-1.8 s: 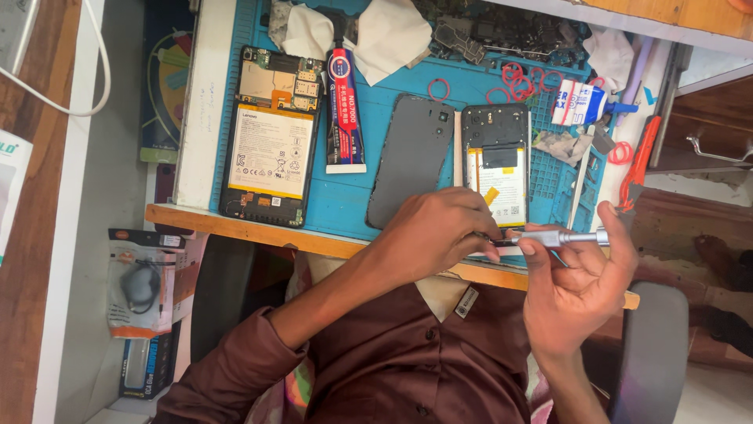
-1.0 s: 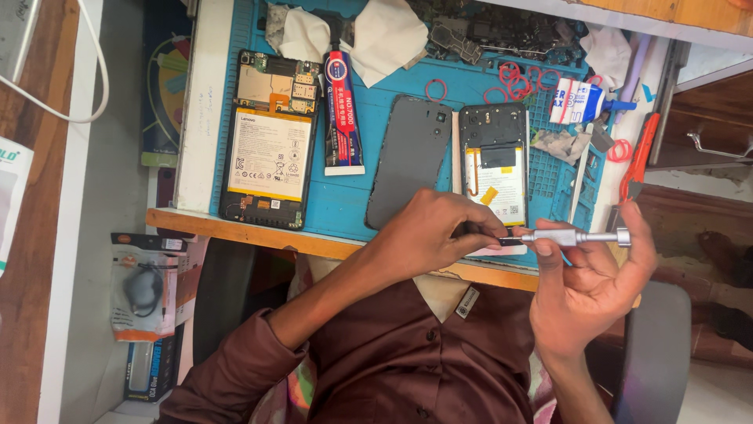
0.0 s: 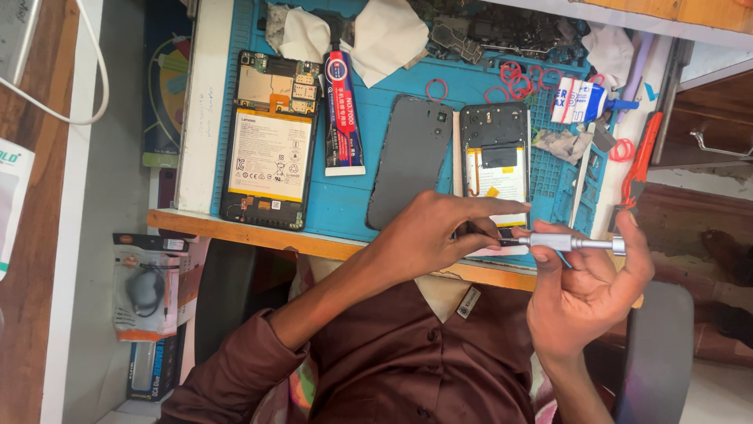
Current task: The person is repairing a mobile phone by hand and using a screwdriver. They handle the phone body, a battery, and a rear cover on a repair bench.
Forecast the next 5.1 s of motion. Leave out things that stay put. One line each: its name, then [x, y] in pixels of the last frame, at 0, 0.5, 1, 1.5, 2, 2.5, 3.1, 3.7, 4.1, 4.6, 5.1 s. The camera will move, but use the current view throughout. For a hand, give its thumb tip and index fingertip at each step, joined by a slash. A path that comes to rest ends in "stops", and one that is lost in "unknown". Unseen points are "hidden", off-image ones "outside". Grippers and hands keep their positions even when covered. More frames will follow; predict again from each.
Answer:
silver precision screwdriver: [562, 241] [556, 245] [536, 245] [534, 248] [526, 247] [515, 246] [510, 248] [511, 244] [570, 234] [521, 251] [564, 219]
left hand: [490, 243]/[525, 201] [483, 249]/[510, 203] [484, 258]/[513, 210] [486, 258]/[512, 212] [485, 255]/[511, 213] [481, 253]/[507, 211] [483, 253]/[506, 211] [483, 256]/[503, 210] [490, 249]/[503, 209] [488, 230]/[502, 206] [485, 201]/[490, 190]
right hand: [544, 243]/[619, 222] [551, 251]/[605, 227] [537, 248]/[574, 220] [532, 251]/[570, 223] [525, 250]/[559, 227] [529, 253]/[532, 234] [533, 251]/[525, 238] [520, 252]/[527, 234] [548, 241]/[609, 204] [537, 255]/[542, 217] [551, 231]/[607, 177]

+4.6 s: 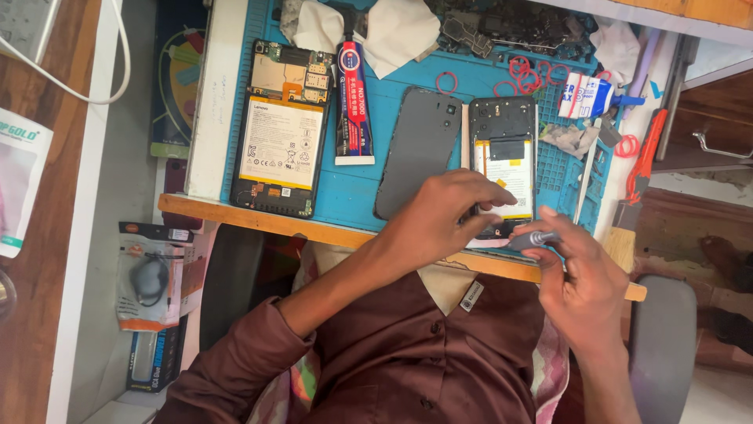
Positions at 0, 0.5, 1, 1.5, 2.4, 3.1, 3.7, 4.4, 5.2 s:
silver precision screwdriver: [528, 240] [571, 209] [554, 203] [557, 205] [524, 230] [519, 229] [521, 225] [526, 217] [520, 228]
left hand: [496, 219]/[510, 196] [496, 189]/[500, 179] [494, 189]/[498, 179] [494, 184]/[498, 174] [450, 154]/[451, 140] [437, 194]/[445, 182] [443, 183]/[447, 170] [455, 199]/[456, 187] [455, 210]/[474, 188]
right hand: [544, 246]/[550, 207] [559, 221]/[613, 170] [535, 213]/[591, 162] [535, 216]/[597, 163] [534, 234]/[541, 212] [531, 234]/[534, 219] [532, 230]/[536, 216] [537, 225]/[554, 191] [557, 233]/[548, 210]

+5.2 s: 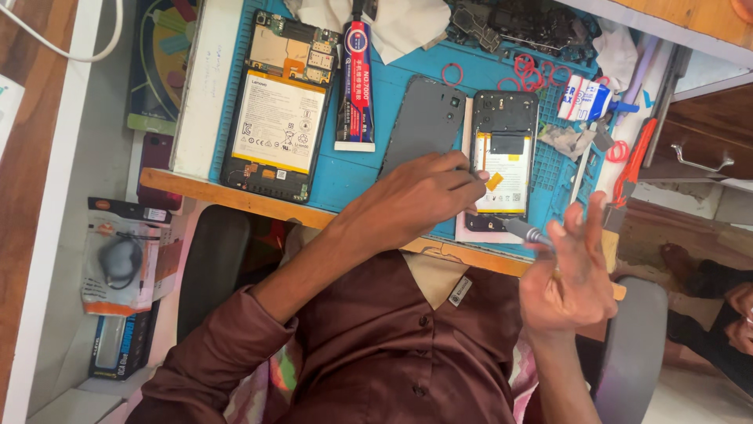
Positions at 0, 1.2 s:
silver precision screwdriver: [525, 231] [541, 216]
right hand: [559, 239]/[557, 215] [542, 223]/[588, 191]

